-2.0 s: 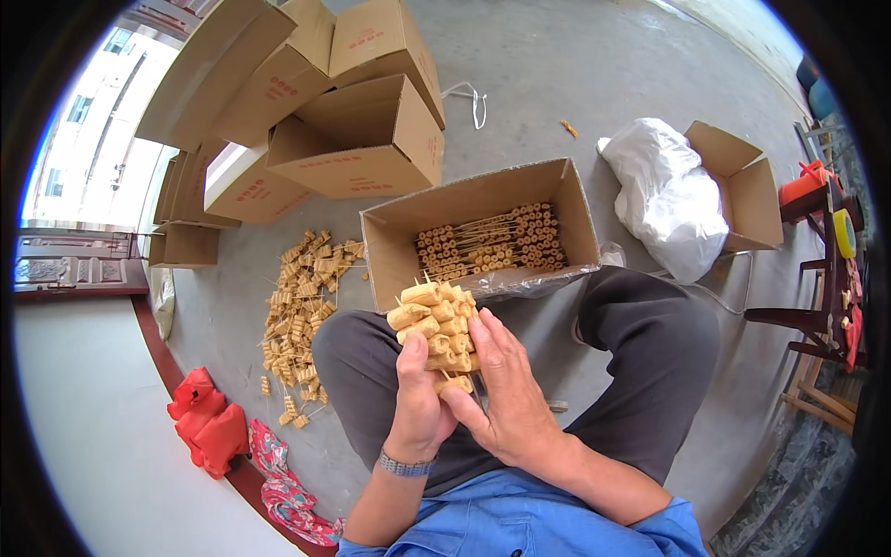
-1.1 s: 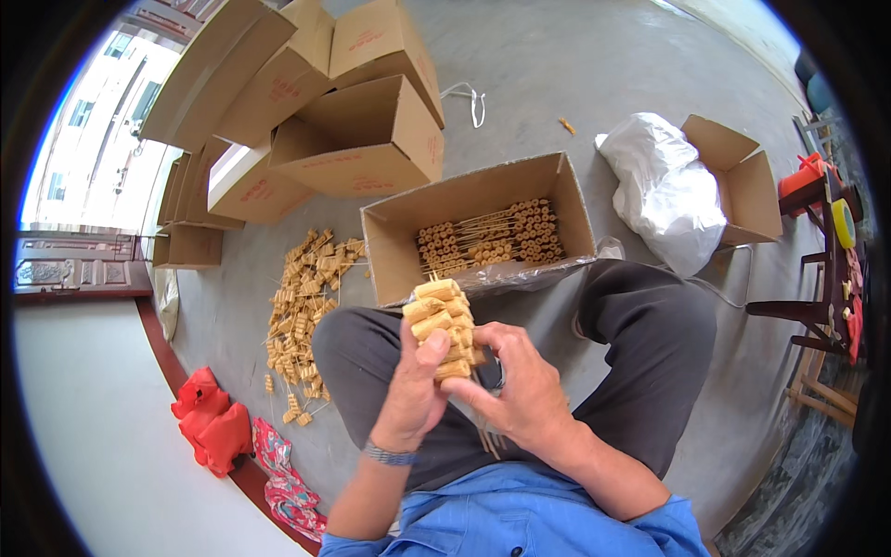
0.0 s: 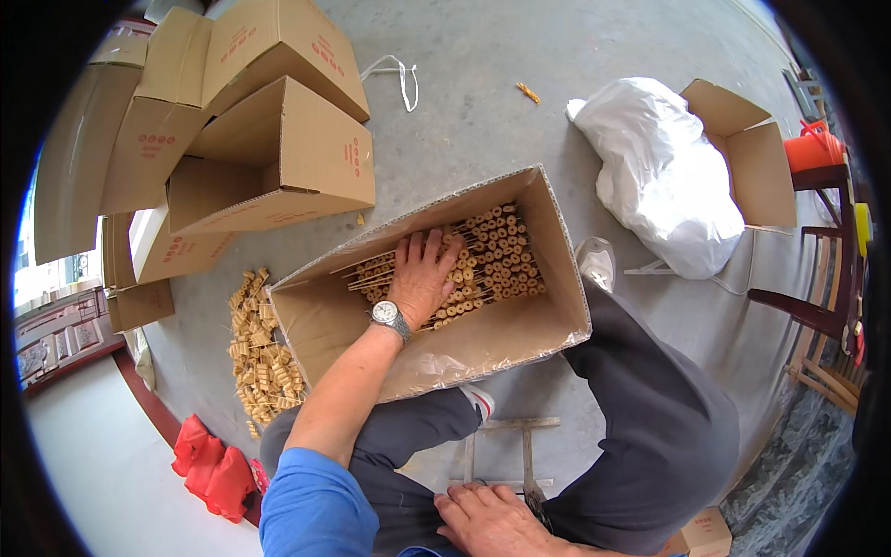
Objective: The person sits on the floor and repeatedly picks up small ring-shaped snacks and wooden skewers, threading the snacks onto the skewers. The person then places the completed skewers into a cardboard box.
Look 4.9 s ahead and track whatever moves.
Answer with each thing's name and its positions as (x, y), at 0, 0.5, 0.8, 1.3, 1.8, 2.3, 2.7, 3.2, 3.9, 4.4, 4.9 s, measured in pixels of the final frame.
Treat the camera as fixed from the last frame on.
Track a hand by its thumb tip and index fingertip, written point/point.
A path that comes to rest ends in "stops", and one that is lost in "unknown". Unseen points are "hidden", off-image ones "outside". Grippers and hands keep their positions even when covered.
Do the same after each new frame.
left hand: (449, 284)/(457, 238) (448, 284)/(439, 250) (436, 285)/(433, 270) (433, 282)/(435, 274) (437, 280)/(438, 273) (448, 281)/(449, 277) (415, 276)/(413, 254) (300, 310)/(299, 281) (343, 434)/(340, 432) (314, 389)/(301, 387) (322, 387)/(318, 394)
right hand: (449, 534)/(447, 505) (447, 527)/(451, 506) (448, 528)/(452, 506) (447, 527)/(451, 505) (462, 507)/(462, 477) (457, 512)/(454, 488) (457, 522)/(459, 499) (479, 495)/(478, 468) (501, 462)/(504, 440) (496, 447)/(498, 428) (510, 448)/(510, 430)

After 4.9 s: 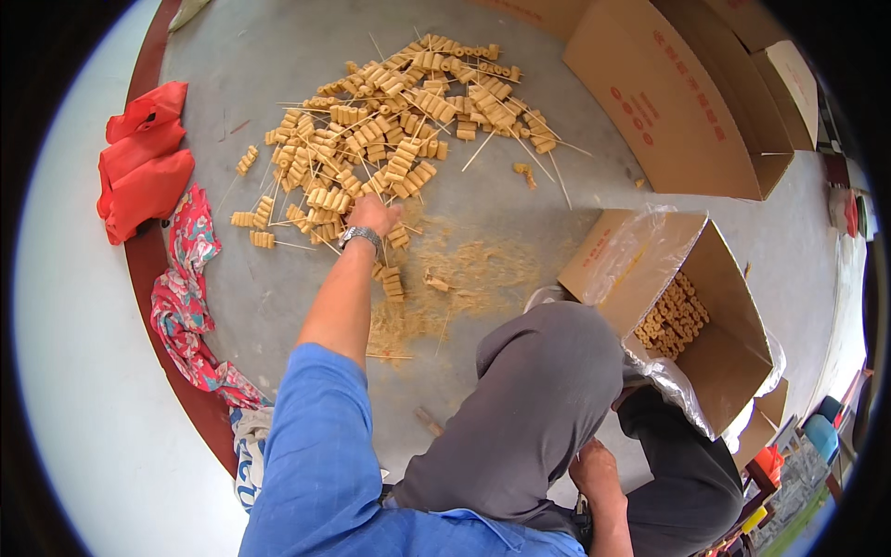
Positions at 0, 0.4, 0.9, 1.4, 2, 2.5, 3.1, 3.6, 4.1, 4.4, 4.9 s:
bundle of ring-snack skewers: (391, 177) (394, 178) (390, 201) (332, 287) (342, 517) (501, 531) (557, 497) (581, 453) (581, 486) (563, 492) (645, 469)
left hand: (399, 210)/(376, 206) (396, 204)/(380, 206) (392, 237)/(383, 236) (315, 235)/(321, 256) (325, 539)/(355, 541) outside (472, 536)/(472, 540) (506, 514)/(520, 510) (496, 518)/(522, 504) (536, 512)/(550, 496) (535, 506)/(547, 474)
right hand: (567, 451)/(576, 436) (564, 454)/(573, 444) (561, 443)/(571, 431) (573, 447)/(583, 433) (545, 540)/(524, 500) outside/(507, 510) (562, 529)/(515, 506) (556, 505)/(532, 483) (616, 519)/(593, 501) (556, 545)/(533, 536) (598, 536)/(575, 525)

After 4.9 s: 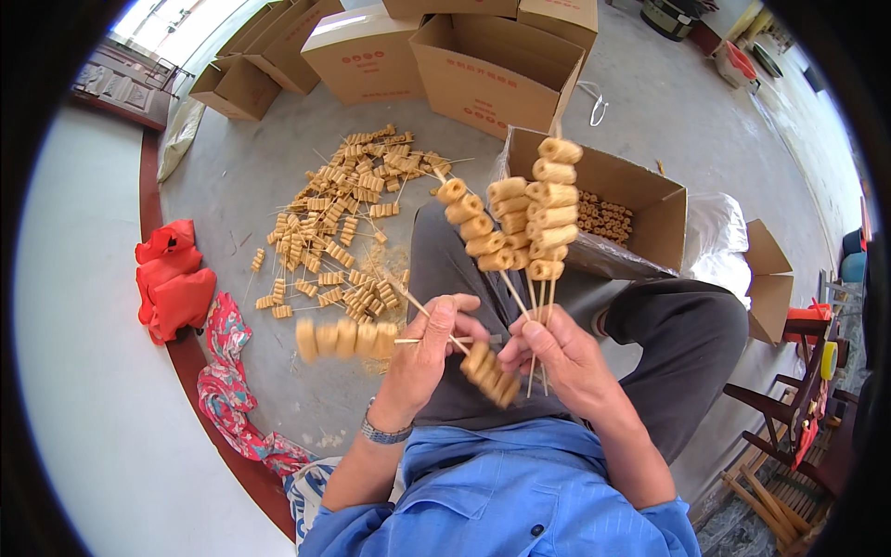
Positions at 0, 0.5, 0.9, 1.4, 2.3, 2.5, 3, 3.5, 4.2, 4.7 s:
bundle of ring-snack skewers: (512, 244) (442, 348) (457, 348) (556, 302) (544, 278) (553, 278) (539, 288) (527, 295) (531, 306) (526, 304)
left hand: (449, 303)/(476, 310) (482, 352)/(516, 365) (546, 366)/(530, 406) (534, 327)/(550, 347) (573, 364)/(572, 335) (491, 319)/(516, 283) (466, 295)/(508, 262) (443, 281)/(495, 252) (474, 282)/(532, 262) (453, 286)/(526, 260)
right hand: (531, 324)/(515, 334) (525, 327)/(515, 306) (549, 361)/(541, 349) (618, 357)/(607, 368) (558, 362)/(549, 365) (565, 362)/(562, 359) (569, 365)/(550, 377) (560, 381)/(541, 394) (551, 385)/(531, 392) (561, 377)/(546, 376)

